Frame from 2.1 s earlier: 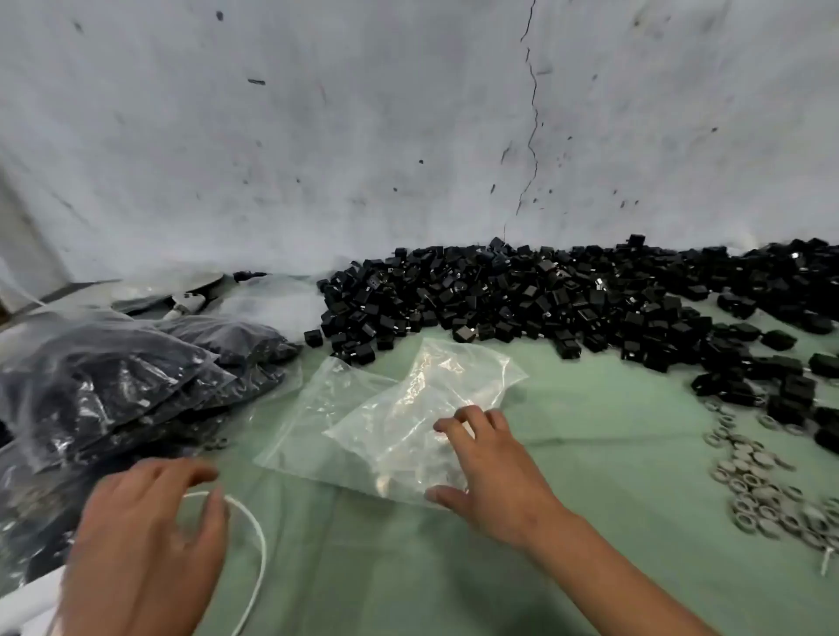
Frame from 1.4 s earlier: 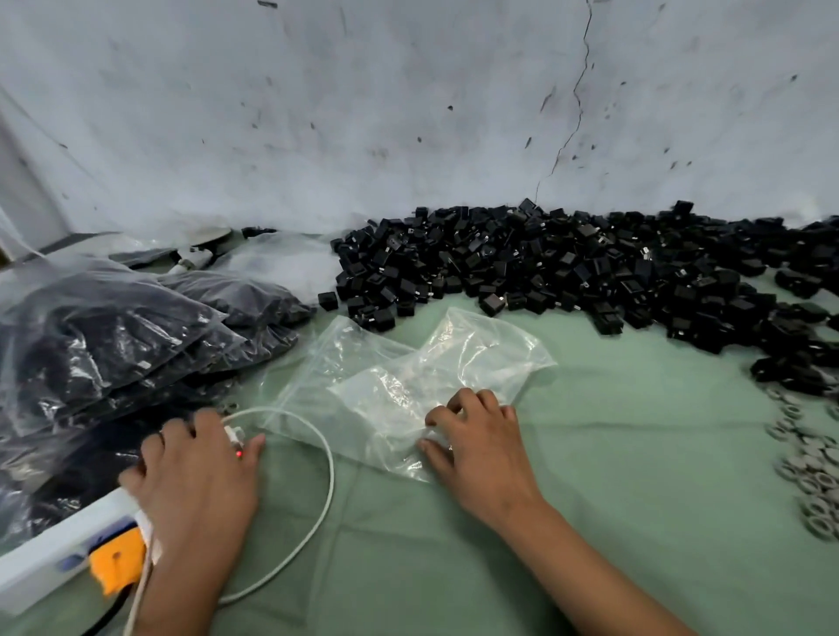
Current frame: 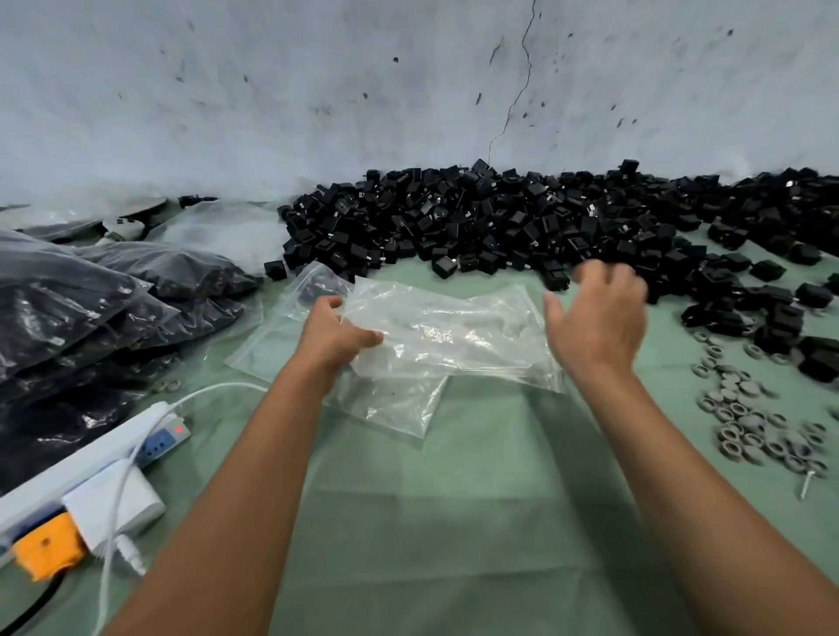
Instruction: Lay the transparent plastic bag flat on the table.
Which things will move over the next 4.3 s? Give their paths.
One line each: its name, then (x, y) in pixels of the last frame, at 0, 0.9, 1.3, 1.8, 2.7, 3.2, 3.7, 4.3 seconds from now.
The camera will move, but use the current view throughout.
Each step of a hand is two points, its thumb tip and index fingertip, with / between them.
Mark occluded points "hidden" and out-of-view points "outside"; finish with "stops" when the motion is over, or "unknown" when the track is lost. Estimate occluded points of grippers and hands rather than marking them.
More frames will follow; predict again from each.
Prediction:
transparent plastic bag: (452, 336) (485, 361) (458, 369) (437, 377) (428, 381) (454, 393) (457, 405) (456, 405)
transparent zip bag with marking: (308, 348) (314, 359) (265, 337) (271, 358) stops
left hand: (380, 340)/(343, 307) (350, 344)/(363, 324) (346, 276)/(343, 302) (338, 302)/(333, 313) (391, 322)/(360, 314) (395, 334)/(350, 312) (407, 359)/(369, 331) (463, 356)/(433, 323)
right hand: (541, 291)/(573, 282) (389, 339)/(392, 295) (399, 403)/(393, 361) (440, 353)/(462, 315) (504, 288)/(506, 309) (519, 295)/(528, 333) (462, 359)/(463, 330) (459, 363)/(462, 328)

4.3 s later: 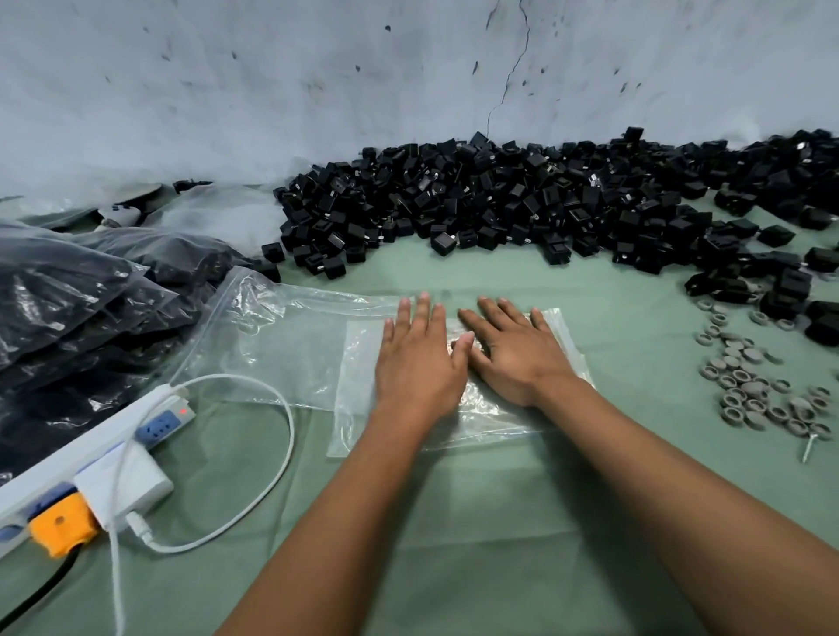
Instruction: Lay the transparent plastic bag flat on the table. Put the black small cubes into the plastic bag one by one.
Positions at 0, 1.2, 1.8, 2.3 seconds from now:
small black cube: (443, 243) (456, 235) (630, 320) (598, 307)
left hand: (465, 331)/(434, 299) (414, 335)/(388, 307) (564, 345)/(605, 348) (536, 349)/(554, 344)
right hand: (461, 338)/(464, 304) (464, 265)/(458, 258) (628, 289)/(611, 302) (594, 301)/(576, 313)

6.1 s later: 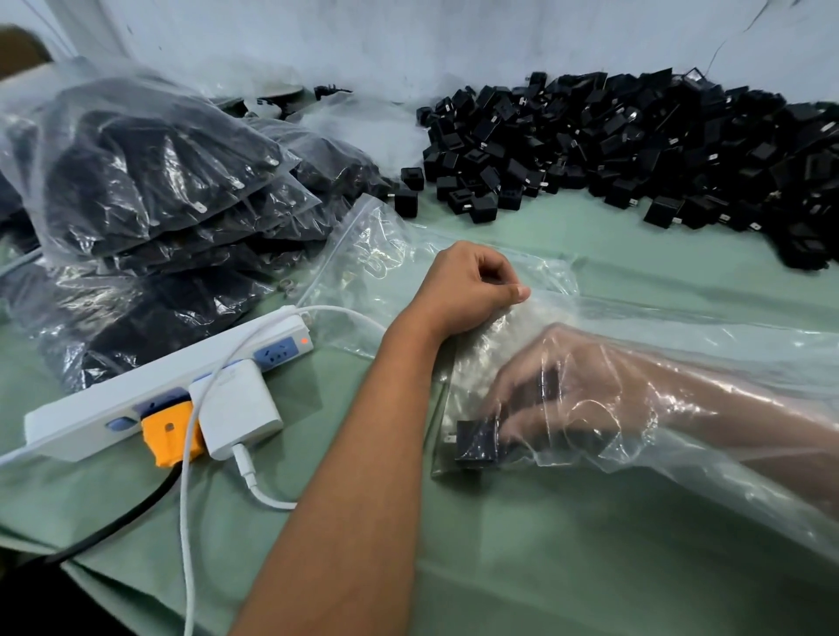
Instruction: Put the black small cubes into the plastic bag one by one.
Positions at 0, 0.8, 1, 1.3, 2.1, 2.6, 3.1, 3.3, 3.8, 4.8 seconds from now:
transparent plastic bag: (629, 400) (660, 394) (703, 419) (718, 412) (661, 384) (656, 387) (690, 415) (674, 404) (630, 399) (704, 419)
small black cube: (476, 442) (502, 419) stops
small black cube: (802, 252) (802, 252) (802, 252) (802, 252) (804, 241) outside outside (783, 440) (754, 368) (628, 432)
left hand: (522, 296)/(511, 301) (523, 284)/(517, 289) (543, 291)/(535, 295) (564, 281)/(558, 286) (837, 371)/outside (817, 354)/(835, 354) outside outside (793, 365)/(834, 372) outside
right hand: (483, 413)/(468, 390) (604, 444)/(572, 414) (758, 477)/(705, 461) outside (807, 299)/(793, 265) outside (821, 438)/outside (795, 425)/(816, 455) (807, 374)/(788, 379) (650, 478)/(612, 413)

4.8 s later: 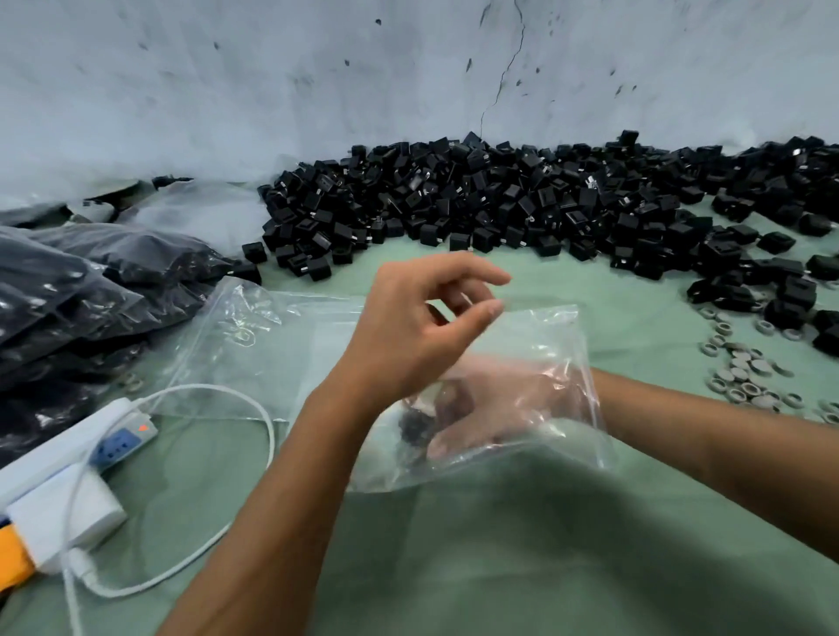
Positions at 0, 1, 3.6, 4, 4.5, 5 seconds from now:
transparent plastic bag: (459, 400) (453, 388) (450, 408) (442, 419) (428, 416) (412, 419)
small black cube: (419, 426) (349, 390) hidden hidden (298, 440) (298, 440)
small black cube: (459, 243) (459, 243) (459, 243) (459, 243) (459, 243) (504, 266)
left hand: (494, 302)/(500, 283) (339, 334)/(347, 338) (329, 305)/(334, 327) (347, 310)/(345, 334) (519, 365)/(579, 350) (497, 370)/(525, 370)
right hand: (428, 456)/(405, 415) (364, 415)/(321, 400) (352, 450)/(327, 416) (579, 385)/(562, 391) (473, 268)/(446, 239) (486, 274)/(496, 273)

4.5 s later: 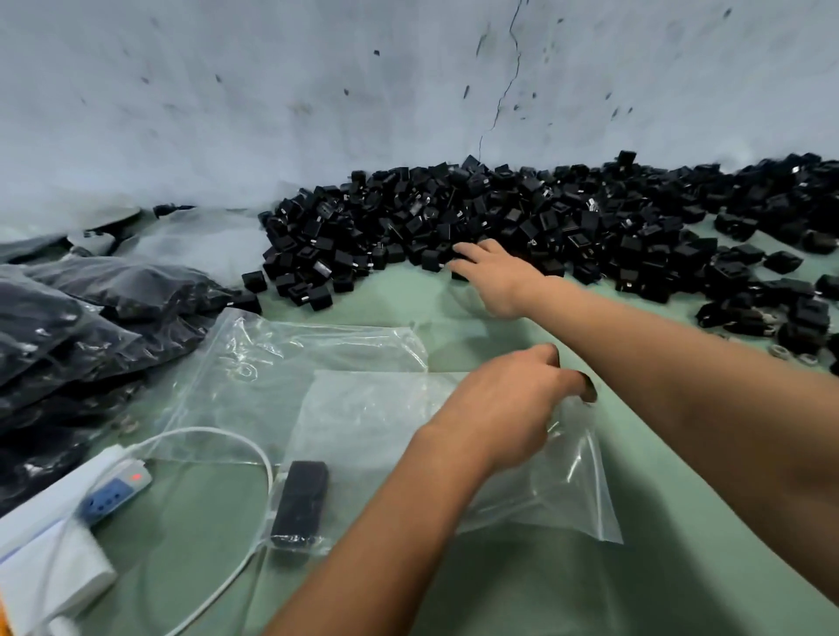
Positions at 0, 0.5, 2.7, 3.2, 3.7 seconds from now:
transparent plastic bag: (439, 452) (421, 455) (470, 442) (474, 450) (479, 447)
small black cube: (460, 270) (513, 290) hidden hidden hidden
left hand: (533, 399)/(596, 382) (510, 403)/(539, 402) (273, 361)/(301, 360) (275, 362)/(300, 364) (326, 363)/(341, 370)
right hand: (481, 292)/(452, 263) (494, 300)/(505, 299) unknown

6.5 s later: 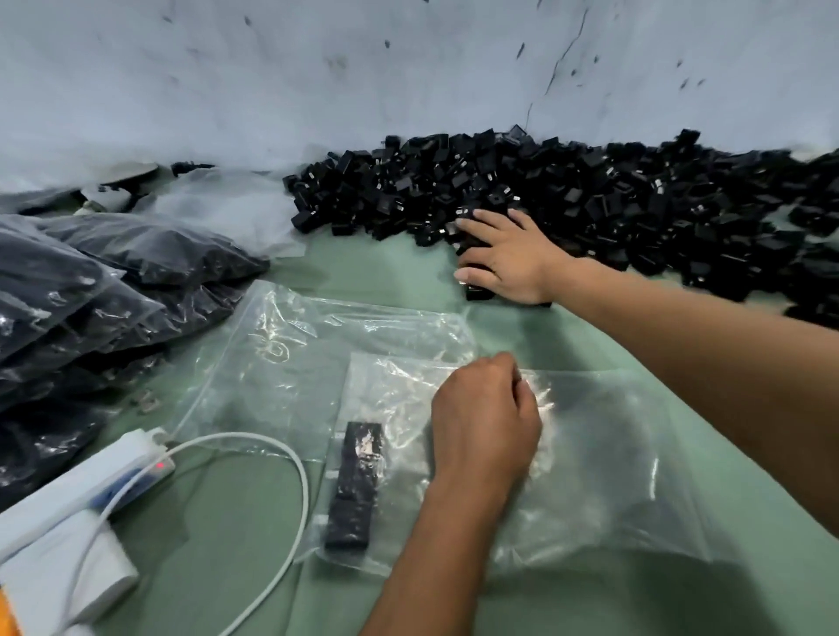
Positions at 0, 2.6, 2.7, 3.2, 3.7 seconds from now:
transparent plastic bag: (511, 466) (548, 468) (553, 464) (540, 452) (542, 453)
small black cube: hidden (436, 481) (435, 475) (402, 407) (415, 411)
handful of black cubes: (496, 273) (547, 297) stops
left hand: (517, 372)/(512, 388) (342, 336)/(338, 330) (326, 348)/(327, 350) (327, 352)/(332, 353) (374, 354)/(384, 364)
right hand: (461, 273)/(460, 267) (450, 487)/(454, 458) (438, 489)/(435, 459) (419, 418)/(417, 406) (411, 411)/(394, 404)

